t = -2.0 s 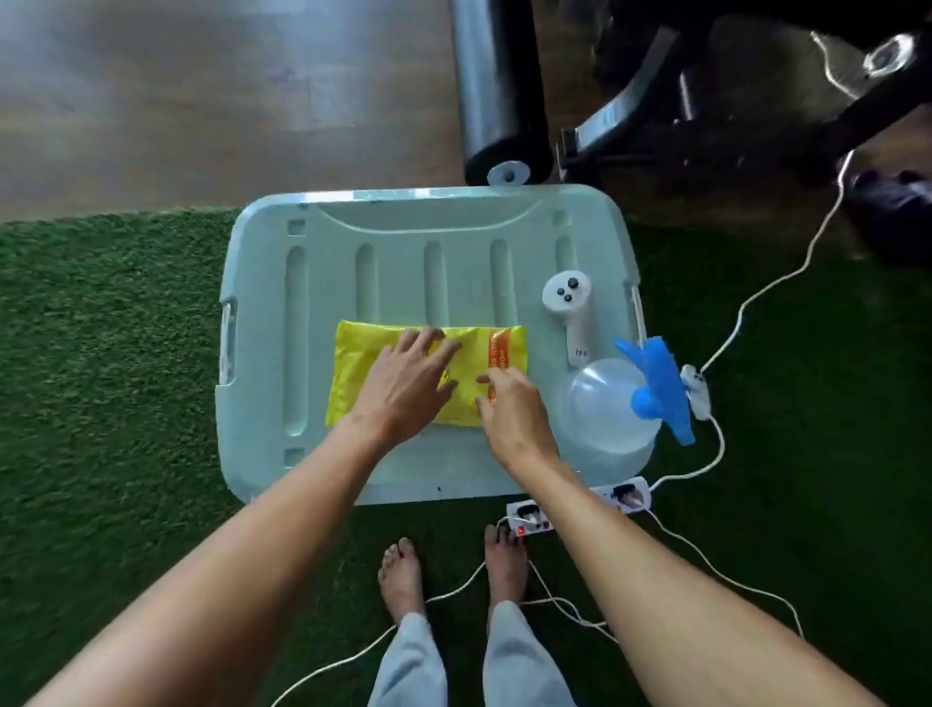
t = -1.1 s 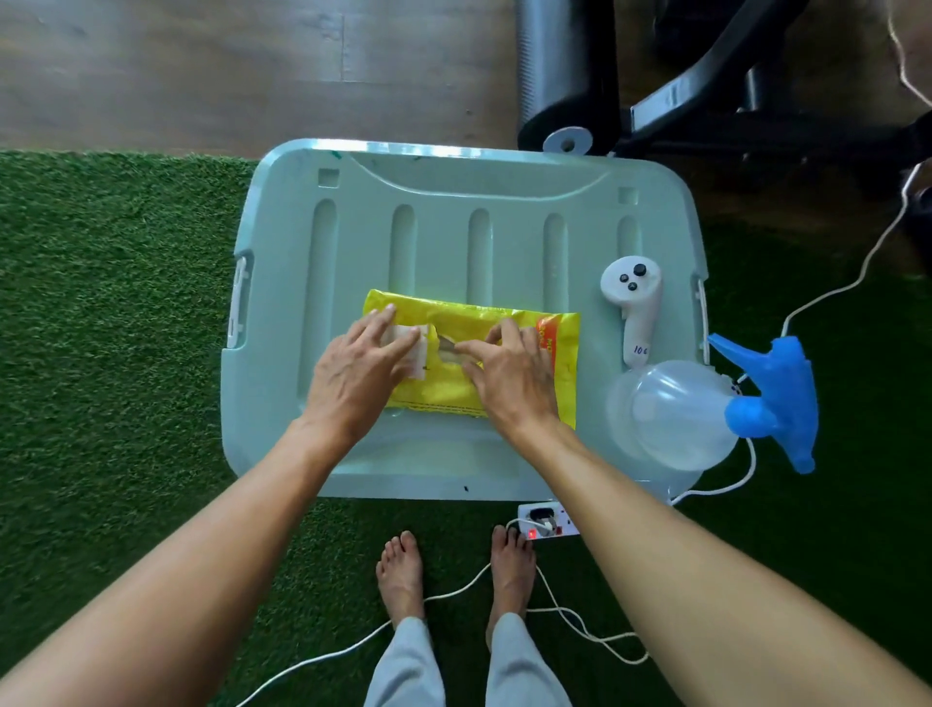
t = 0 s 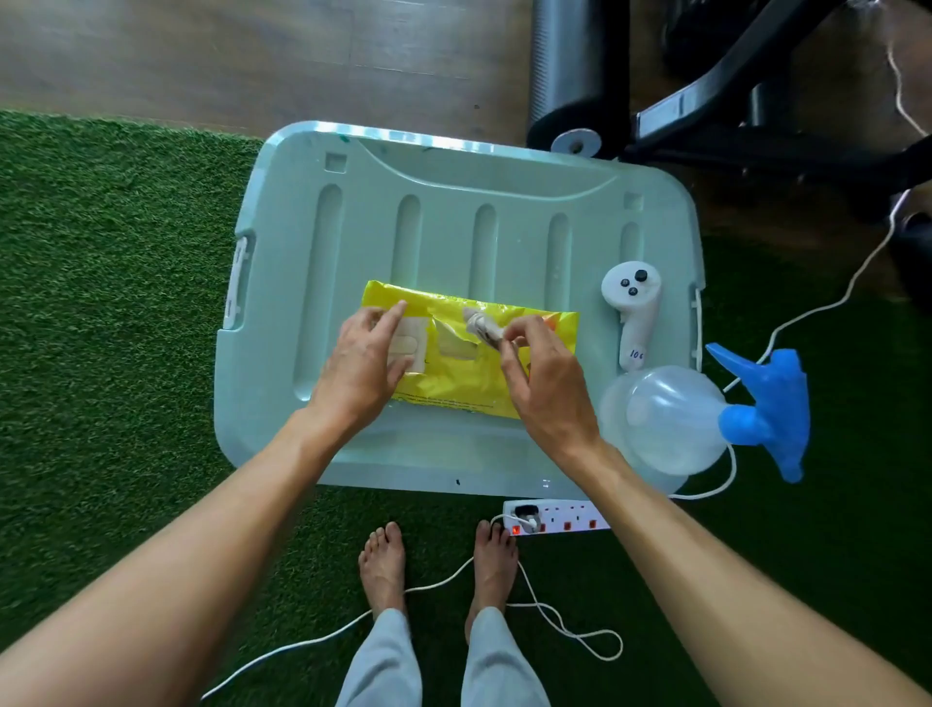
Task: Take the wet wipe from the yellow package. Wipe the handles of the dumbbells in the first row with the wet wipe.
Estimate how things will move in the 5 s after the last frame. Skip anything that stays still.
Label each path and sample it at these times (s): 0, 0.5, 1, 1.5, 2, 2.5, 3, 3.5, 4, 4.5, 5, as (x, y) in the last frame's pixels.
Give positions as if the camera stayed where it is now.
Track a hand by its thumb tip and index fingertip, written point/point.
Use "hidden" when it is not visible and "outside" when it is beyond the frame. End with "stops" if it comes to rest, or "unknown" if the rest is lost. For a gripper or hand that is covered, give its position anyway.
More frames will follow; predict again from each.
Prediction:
white wet wipe: (484, 327) (515, 359) (522, 363) (555, 386) outside hidden hidden hidden hidden hidden hidden
left hand: (406, 358)/(398, 303) (465, 379)/(477, 343) (491, 399)/(494, 348) (551, 414)/(546, 376) outside unknown
right hand: (504, 343)/(508, 343) (519, 383)/(526, 350) (527, 384)/(537, 370) (563, 410)/(565, 410) unknown

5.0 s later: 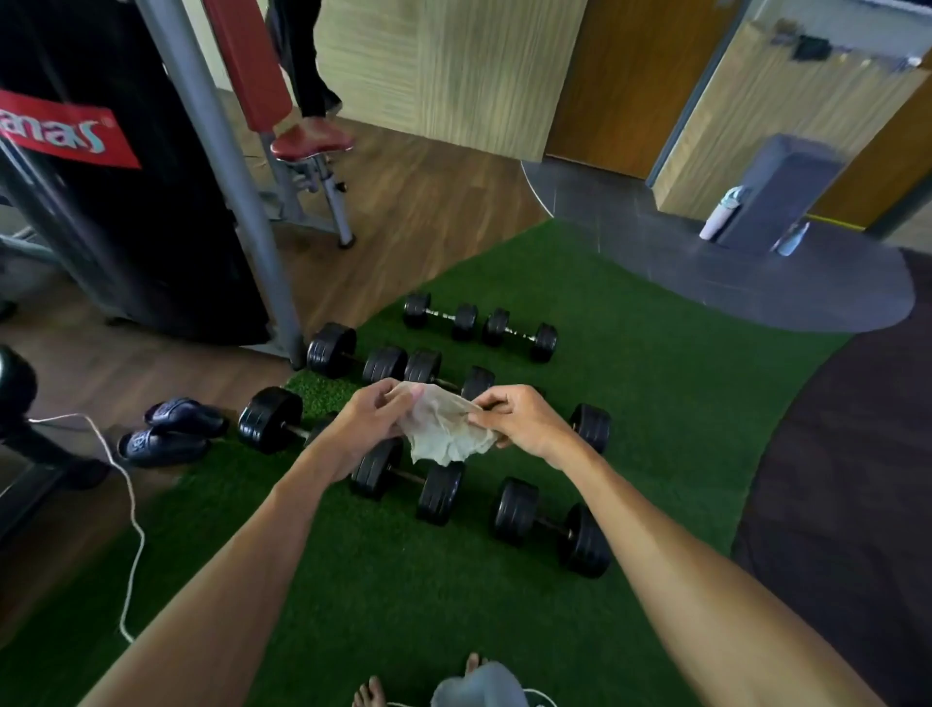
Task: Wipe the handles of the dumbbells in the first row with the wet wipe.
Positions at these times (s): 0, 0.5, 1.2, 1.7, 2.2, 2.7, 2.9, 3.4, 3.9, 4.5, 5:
white wet wipe: (441, 423) (458, 383) (436, 385) (422, 386) (448, 363) (458, 390) (456, 380) (446, 386) (449, 374) (448, 370) (448, 359)
left hand: (418, 394)/(422, 404) (441, 378)/(431, 360) (426, 369)/(413, 335) (410, 363)/(414, 334) (429, 348)/(427, 341) (455, 355)/(446, 350) (453, 359)/(450, 347) (452, 381)/(443, 390) (449, 389)/(444, 364) (432, 374)/(432, 356) (424, 368)/(432, 346)
right hand: (467, 414)/(466, 414) (502, 371)/(503, 369) (457, 363)/(459, 361) (448, 378)/(436, 374) (466, 350)/(458, 340) (476, 365)/(469, 331) (479, 359)/(473, 323) (475, 398)/(460, 377) (479, 372)/(474, 360) (473, 368)/(467, 345) (480, 351)/(469, 335)

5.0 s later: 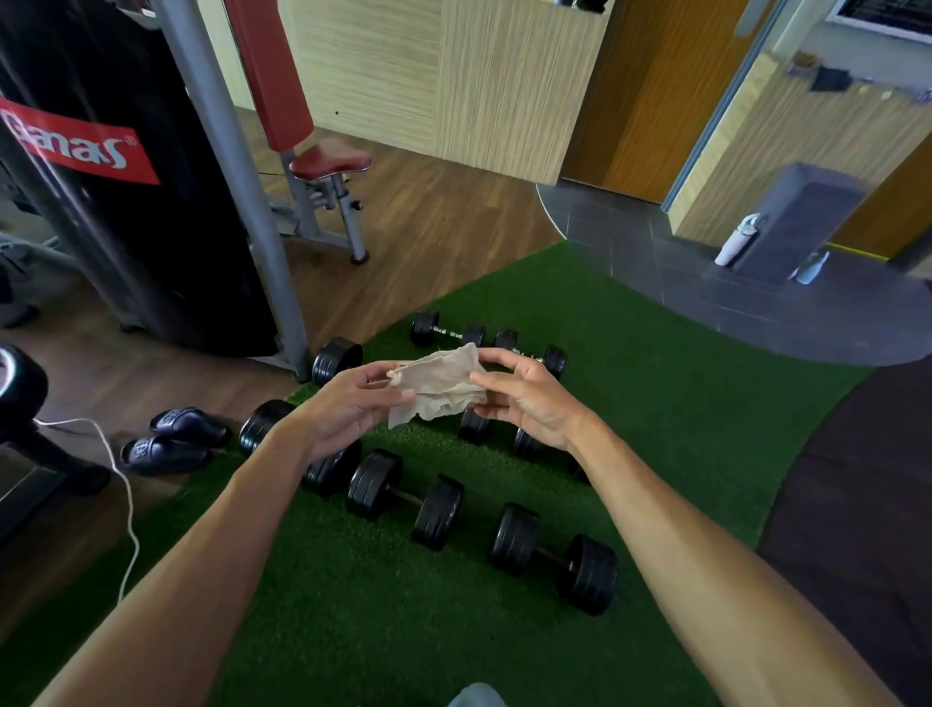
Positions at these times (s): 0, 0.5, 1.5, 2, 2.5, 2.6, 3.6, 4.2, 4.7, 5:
white wet wipe: (437, 385) (435, 392) (433, 422) (432, 416) (421, 419) (418, 420) (545, 487) (606, 525) (551, 541) (537, 538)
left hand: (411, 394)/(422, 371) (388, 372)/(414, 375) (424, 421)/(422, 421) (423, 405)/(420, 416) (415, 415)/(403, 406) (416, 415)/(406, 403) (541, 475)/(540, 473) (574, 503)/(572, 503) (533, 528)/(532, 514) (533, 526)/(533, 514)
right hand: (470, 378)/(460, 361) (478, 368)/(463, 373) (458, 410)/(453, 399) (441, 407)/(439, 401) (428, 421)/(418, 402) (422, 417)/(419, 395) (556, 480)/(546, 477) (616, 527)/(613, 526) (552, 542)/(553, 534) (537, 537)/(533, 539)

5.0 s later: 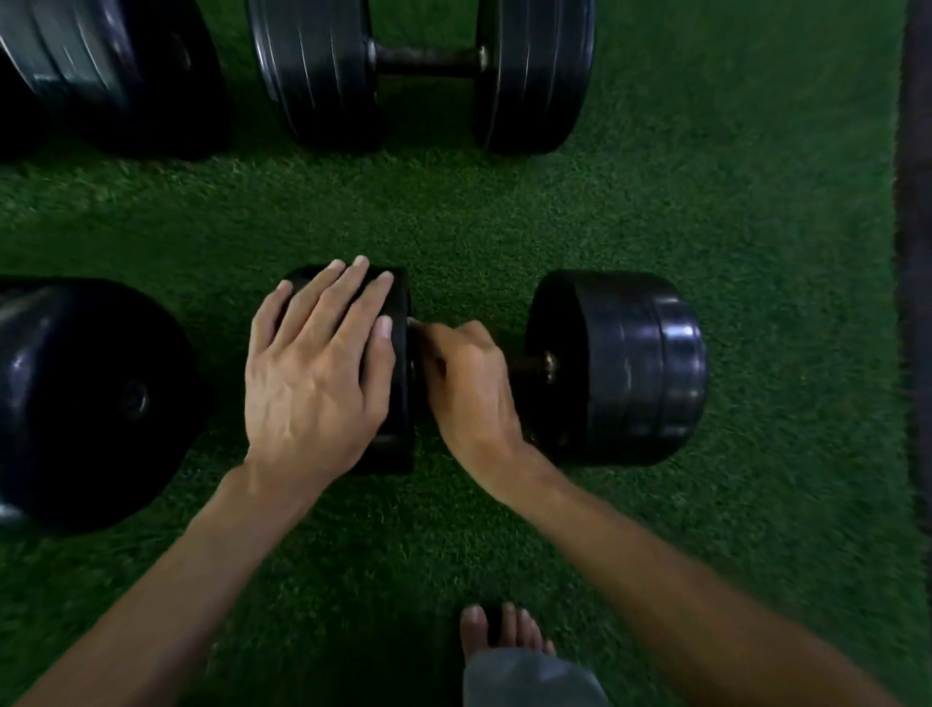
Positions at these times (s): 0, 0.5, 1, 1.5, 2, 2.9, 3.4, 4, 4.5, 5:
white wet wipe: (425, 344) (435, 446) (418, 411) (434, 319) (418, 341) (420, 403) (439, 313) (423, 376) (422, 403) (478, 367)
left hand: (379, 317)/(374, 276) (378, 311)/(376, 274) (378, 311)/(375, 275) (378, 306)/(375, 273) (381, 304)/(378, 270) (384, 306)/(381, 272) (381, 304)/(379, 271) (381, 302)/(378, 268) (383, 302)/(382, 271) (481, 365)/(501, 308)
right hand: (423, 343)/(415, 351) (417, 432)/(415, 401) (422, 401)/(416, 389) (432, 322)/(416, 315) (429, 356)/(407, 342) (430, 392)/(420, 393) (443, 307)/(433, 297) (425, 411)/(410, 381) (427, 395)/(415, 390) (491, 353)/(478, 331)

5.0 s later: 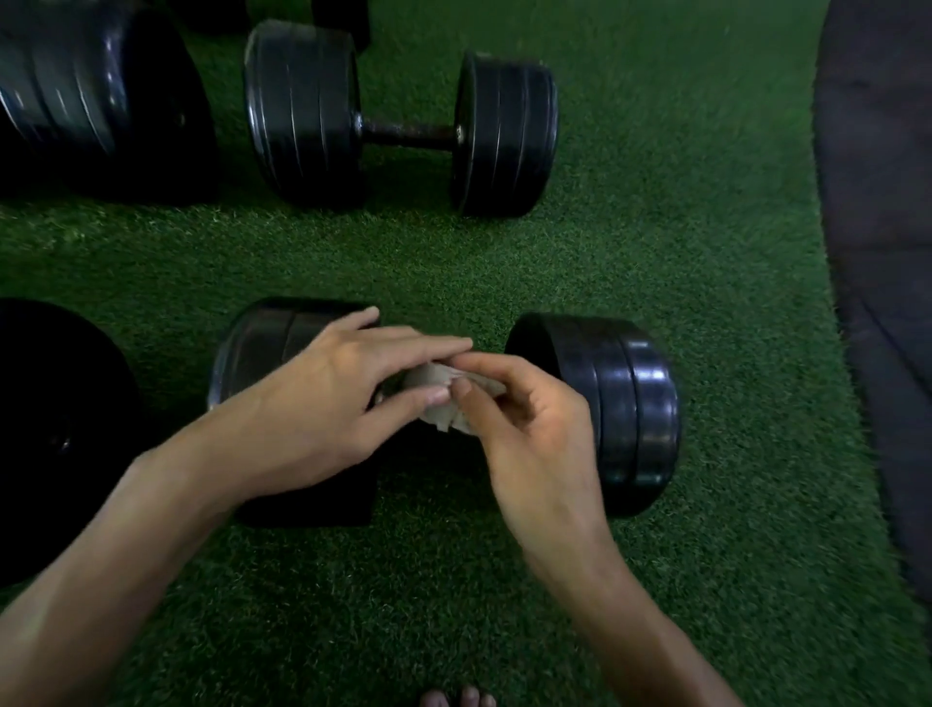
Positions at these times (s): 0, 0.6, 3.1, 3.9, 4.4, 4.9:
white wet wipe: (446, 396) (518, 354) hidden (523, 390) (416, 402) (422, 396)
left hand: (448, 392)/(470, 338) (502, 388)/(512, 374) (379, 331)/(360, 306) (377, 332)/(359, 306) (343, 320)/(359, 295) (343, 321)/(357, 300)
right hand: (459, 381)/(446, 358) (580, 283)/(561, 273) (502, 375)/(503, 389) (518, 378)/(522, 394) (413, 385)/(411, 397) (416, 384)/(421, 401)

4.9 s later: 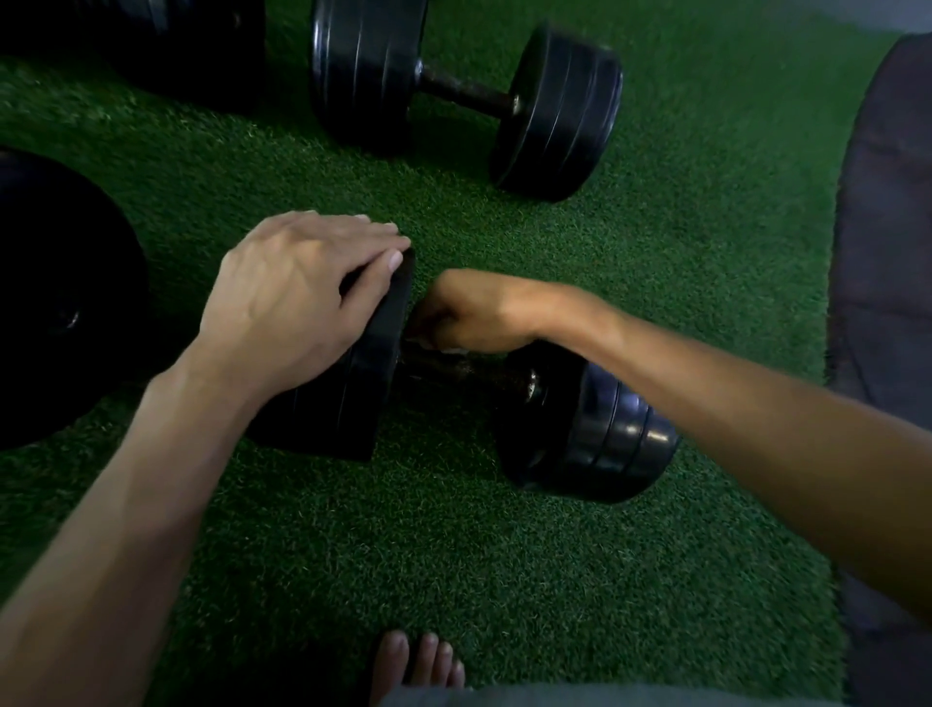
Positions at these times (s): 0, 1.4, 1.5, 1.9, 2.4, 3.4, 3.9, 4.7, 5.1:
white wet wipe: (440, 348) (499, 352) (478, 341) (500, 358) (518, 361) (509, 310) (517, 290) (459, 242) (501, 237)
black dumbbell: (466, 372) (466, 372) (466, 372) (466, 372) (466, 372) (475, 323) (477, 293) (484, 261) (487, 256)
left hand: (390, 252)/(402, 237) (389, 247)/(401, 235) (390, 245)/(401, 236) (389, 245)/(402, 234) (390, 247)/(402, 235) (414, 160)/(391, 201) (422, 181)/(425, 161) (444, 141)/(432, 143) (446, 107)/(429, 132)
right hand: (436, 335)/(438, 353) (502, 344)/(503, 367) (479, 330)/(467, 348) (496, 350)/(506, 366) (509, 351)/(513, 368) (505, 300)/(503, 316) (512, 284)/(510, 297) (466, 241)/(455, 246) (501, 228)/(478, 227)

